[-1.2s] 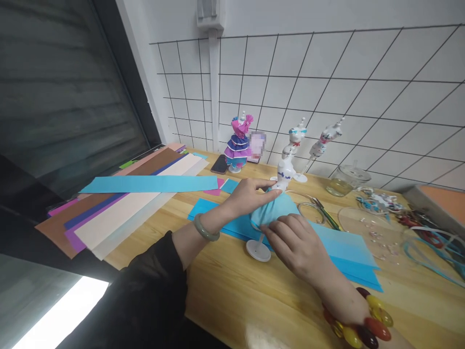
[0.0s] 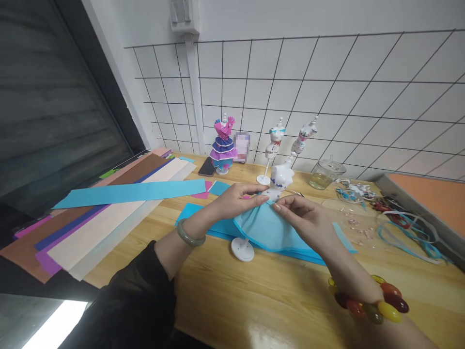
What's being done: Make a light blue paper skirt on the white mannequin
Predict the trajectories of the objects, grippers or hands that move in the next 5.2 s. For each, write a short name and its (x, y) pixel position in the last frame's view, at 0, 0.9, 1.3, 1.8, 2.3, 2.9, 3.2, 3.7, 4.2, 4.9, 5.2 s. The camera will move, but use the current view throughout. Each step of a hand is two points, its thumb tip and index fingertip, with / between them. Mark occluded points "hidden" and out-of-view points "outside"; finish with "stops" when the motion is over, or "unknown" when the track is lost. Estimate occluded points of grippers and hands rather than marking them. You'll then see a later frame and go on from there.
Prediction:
white miniature mannequin on a stand: (273, 195) (274, 195) (273, 194) (274, 194) (275, 194) (276, 196) (277, 196) (277, 196) (258, 186) stops
light blue paper skirt: (266, 227) (268, 228) (267, 228) (268, 228) (269, 230) (271, 230) (271, 231) (272, 231) (258, 208) (255, 206) (254, 207)
left hand: (271, 201)/(275, 191) (271, 205)/(274, 190) (270, 204)/(273, 190) (270, 205)/(273, 190) (269, 206)/(274, 190) (270, 209)/(278, 191) (270, 210)/(278, 192) (277, 208)/(277, 193) (259, 184)/(258, 185) stops
right hand: (274, 206)/(275, 209) (275, 205)/(277, 209) (273, 208)/(275, 209) (273, 208)/(271, 210) (274, 210)/(268, 211) (272, 206)/(274, 210) (272, 206)/(275, 210) (272, 205)/(282, 215) (261, 226)/(262, 207) (263, 227)/(253, 223) (260, 230)/(251, 229)

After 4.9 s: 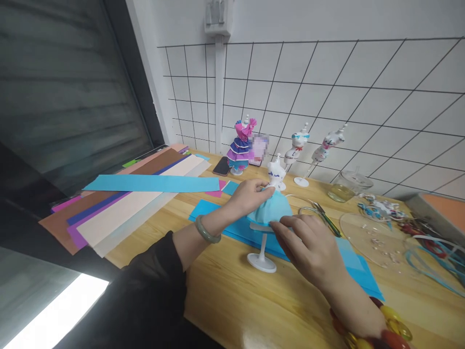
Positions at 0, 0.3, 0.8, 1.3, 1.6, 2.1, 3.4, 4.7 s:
white miniature mannequin on a stand: (275, 188) (274, 187) (286, 194) (295, 203) (294, 204) (294, 205) (294, 200) (296, 201)
light blue paper skirt: (272, 209) (272, 211) (280, 225) (285, 235) (284, 236) (284, 237) (286, 230) (289, 235)
left hand: (278, 188)/(273, 193) (276, 187)/(273, 191) (285, 198)/(286, 194) (289, 209)/(293, 202) (289, 211)/(290, 204) (287, 211)/(290, 202) (288, 205)/(282, 198) (290, 210)/(289, 197)
right hand: (280, 232)/(271, 227) (278, 235)/(269, 233) (300, 217)/(297, 213) (300, 214)/(302, 230) (292, 218)/(295, 227) (293, 216)/(299, 228) (294, 211)/(293, 220) (294, 213)/(295, 218)

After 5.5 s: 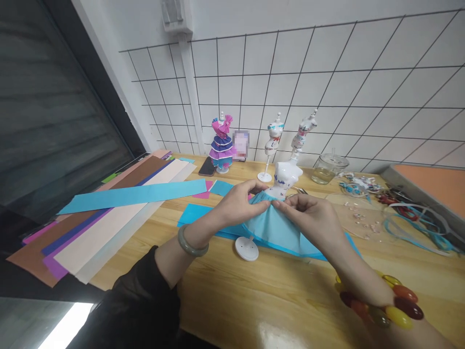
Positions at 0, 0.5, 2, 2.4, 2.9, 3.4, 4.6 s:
white miniature mannequin on a stand: (278, 193) (265, 188) (250, 180) (253, 181) (255, 181) (273, 192) (270, 194)
light blue paper skirt: (275, 226) (265, 216) (252, 200) (254, 201) (256, 205) (265, 223) (271, 228)
left hand: (271, 202)/(270, 191) (267, 190)/(259, 187) (254, 178)/(244, 187) (256, 180)/(247, 187) (260, 182)/(249, 188) (272, 199)/(267, 194) (270, 205)/(263, 194)
right hand: (273, 201)/(284, 213) (275, 206)/(282, 192) (265, 229)/(258, 232) (265, 225)/(252, 222) (255, 238)/(251, 237) (280, 197)/(277, 192) (275, 210)/(283, 219)

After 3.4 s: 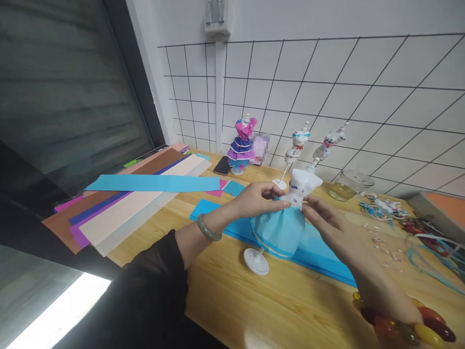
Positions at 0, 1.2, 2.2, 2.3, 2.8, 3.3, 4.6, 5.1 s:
white miniature mannequin on a stand: (294, 200) (290, 201) (294, 205) (295, 205) (295, 205) (293, 204) (288, 201) (286, 210)
light blue paper skirt: (281, 230) (287, 235) (290, 241) (290, 241) (291, 241) (290, 239) (288, 249) (284, 254)
left hand: (292, 207)/(287, 201) (289, 212)/(282, 200) (289, 218)/(285, 203) (289, 218)/(285, 203) (298, 217)/(285, 203) (294, 213)/(286, 203) (288, 217)/(288, 207) (283, 223)/(280, 214)
right hand: (301, 206)/(297, 201) (296, 218)/(302, 229) (293, 215)/(301, 224) (293, 215)/(302, 225) (291, 214)/(304, 224) (296, 216)/(299, 222) (309, 268)/(306, 265) (303, 233)/(303, 252)

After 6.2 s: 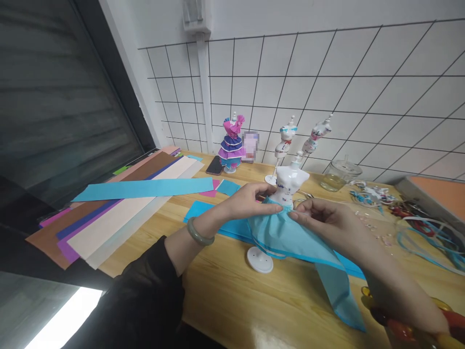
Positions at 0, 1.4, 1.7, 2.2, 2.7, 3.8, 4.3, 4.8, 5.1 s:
white miniature mannequin on a stand: (282, 199) (288, 201) (288, 202) (285, 202) (282, 202) (284, 206) stops
light blue paper skirt: (285, 236) (291, 240) (292, 240) (290, 241) (288, 240) (289, 247) (289, 246) (291, 248) (292, 249)
left hand: (285, 211)/(281, 198) (289, 220)/(285, 203) (290, 222)/(286, 204) (295, 218)/(283, 203) (293, 216)/(281, 207) (294, 229)/(289, 206) (292, 229)/(286, 208) (293, 232)/(280, 213) (293, 231)/(281, 212)
right hand: (289, 215)/(297, 220) (294, 218)/(297, 224) (290, 219)/(301, 224) (287, 218)/(297, 222) (293, 223)/(295, 222) (295, 232)/(300, 236) (296, 226)/(294, 234) (289, 227)/(296, 230) (287, 225)/(300, 229)

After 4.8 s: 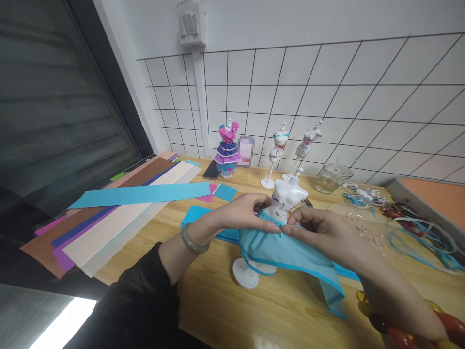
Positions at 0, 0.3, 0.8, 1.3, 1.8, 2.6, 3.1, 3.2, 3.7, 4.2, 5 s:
white miniature mannequin on a stand: (277, 213) (277, 213) (274, 210) (276, 215) (275, 213) (274, 212) (276, 214) (275, 214) (258, 196) (254, 192) (259, 197)
light blue paper skirt: (283, 251) (285, 252) (282, 249) (285, 255) (285, 253) (285, 251) (285, 250) (284, 250) (272, 219) (263, 218) (258, 223)
left hand: (284, 235)/(273, 217) (285, 234)/(274, 216) (287, 231)/(279, 211) (285, 237)/(284, 210) (285, 234)/(285, 205) (281, 231)/(283, 209) (285, 234)/(280, 216) (286, 234)/(279, 216) (275, 198)/(269, 195) (269, 191)/(263, 196) (273, 198)/(266, 200)
right hand: (281, 231)/(288, 234) (279, 229)/(292, 232) (283, 227)/(284, 229) (288, 236)/(289, 239) (286, 228)/(286, 233) (285, 228)/(287, 234) (282, 225)/(288, 230) (280, 226)/(288, 230) (288, 228)/(286, 207) (287, 233)/(276, 231) (273, 240)/(259, 234)

